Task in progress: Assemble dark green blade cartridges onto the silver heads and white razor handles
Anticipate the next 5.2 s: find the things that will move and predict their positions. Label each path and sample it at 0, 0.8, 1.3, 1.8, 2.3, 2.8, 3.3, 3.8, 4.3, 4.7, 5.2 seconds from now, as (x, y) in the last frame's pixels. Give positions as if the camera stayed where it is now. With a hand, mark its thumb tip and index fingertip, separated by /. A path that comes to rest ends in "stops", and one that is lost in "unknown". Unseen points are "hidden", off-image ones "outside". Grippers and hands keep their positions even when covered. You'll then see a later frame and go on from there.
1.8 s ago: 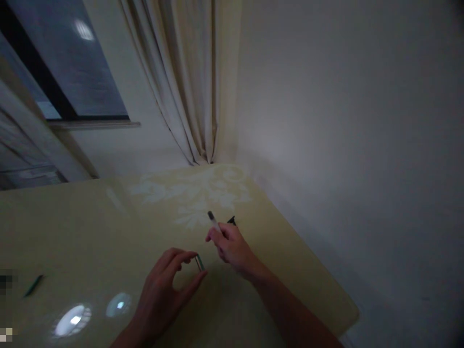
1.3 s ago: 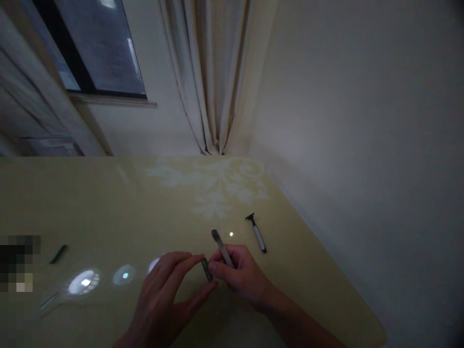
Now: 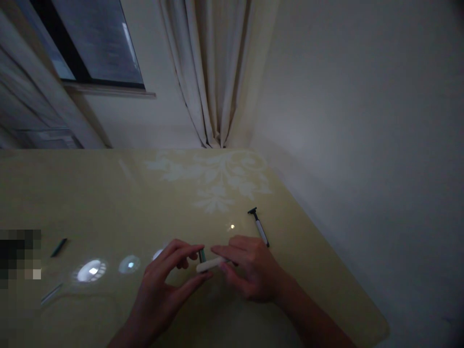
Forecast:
white toothbrush with dark bristles: (228, 260) (233, 250) (231, 252) (224, 262) (233, 251) (231, 257) (226, 262) (234, 251) (231, 254) (234, 250) (228, 262)

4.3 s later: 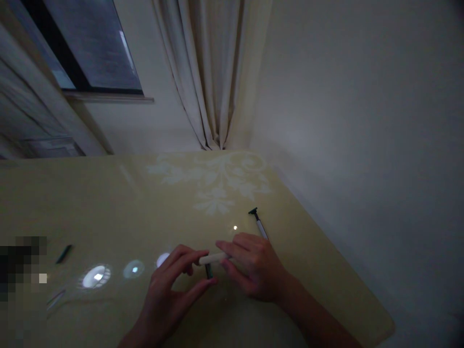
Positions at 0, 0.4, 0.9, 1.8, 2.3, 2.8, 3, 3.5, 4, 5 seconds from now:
white toothbrush with dark bristles: (232, 255) (235, 252) (229, 264) (231, 264) (232, 261) (237, 256) (228, 266) (234, 257) (236, 256) (238, 252)

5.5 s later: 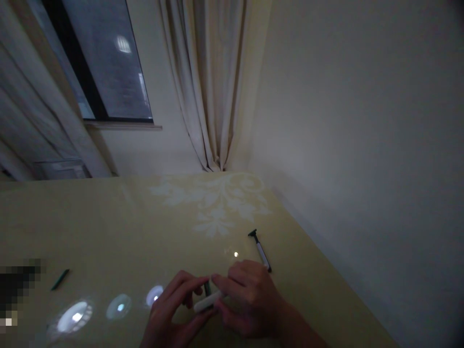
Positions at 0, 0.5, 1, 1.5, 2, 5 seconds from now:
white toothbrush with dark bristles: (227, 293) (238, 277) (232, 286) stops
right hand: (220, 297)/(215, 277) (226, 288)/(220, 271) (223, 295)/(217, 277) (223, 292)/(217, 275) stops

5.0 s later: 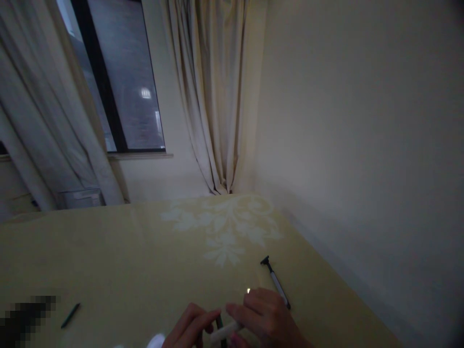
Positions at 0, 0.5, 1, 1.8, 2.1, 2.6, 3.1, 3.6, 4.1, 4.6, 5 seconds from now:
white toothbrush with dark bristles: (244, 324) (246, 319) (249, 316) (245, 324) (246, 323) (249, 318) (247, 324) (249, 316) (251, 310) (251, 309) (246, 319)
dark green blade cartridge: hidden hidden hidden (217, 325) (216, 324) (216, 322) (216, 326) (219, 332) stops
right hand: (234, 331)/(230, 309) (234, 328)/(231, 306) (236, 328)/(231, 307) (235, 330)/(229, 309) (235, 331)/(230, 310) (236, 333)/(230, 311) (236, 333)/(230, 310) (237, 329)/(231, 305) (240, 315)/(234, 295) (235, 322)/(230, 301) (234, 330)/(228, 307)

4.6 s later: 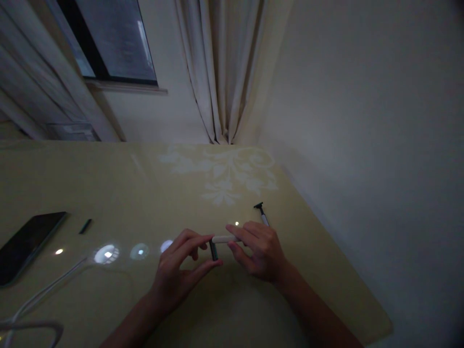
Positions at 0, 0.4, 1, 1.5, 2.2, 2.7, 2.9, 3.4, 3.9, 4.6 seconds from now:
white toothbrush with dark bristles: (242, 239) (237, 244) (241, 244) (234, 251) (234, 246) (236, 245) (239, 242) stops
left hand: (218, 257)/(213, 238) (217, 258)/(213, 238) (213, 253)/(208, 234) (211, 250)/(210, 233) (214, 252)/(209, 234) (215, 255)/(210, 234) stops
right hand: (228, 246)/(224, 231) (226, 250)/(222, 235) (227, 252)/(223, 236) (226, 255)/(221, 239) (226, 251)/(220, 236) stops

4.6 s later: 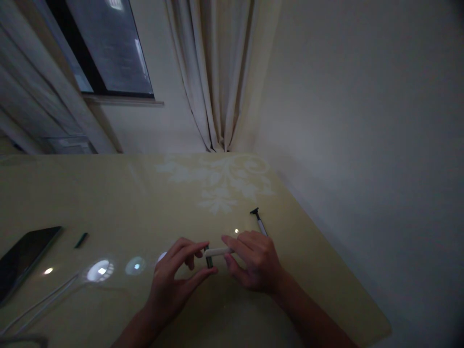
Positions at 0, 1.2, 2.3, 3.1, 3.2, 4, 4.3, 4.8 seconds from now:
white toothbrush with dark bristles: (236, 250) (231, 260) (239, 248) (237, 250) (231, 260) (237, 251) (235, 256) (234, 256)

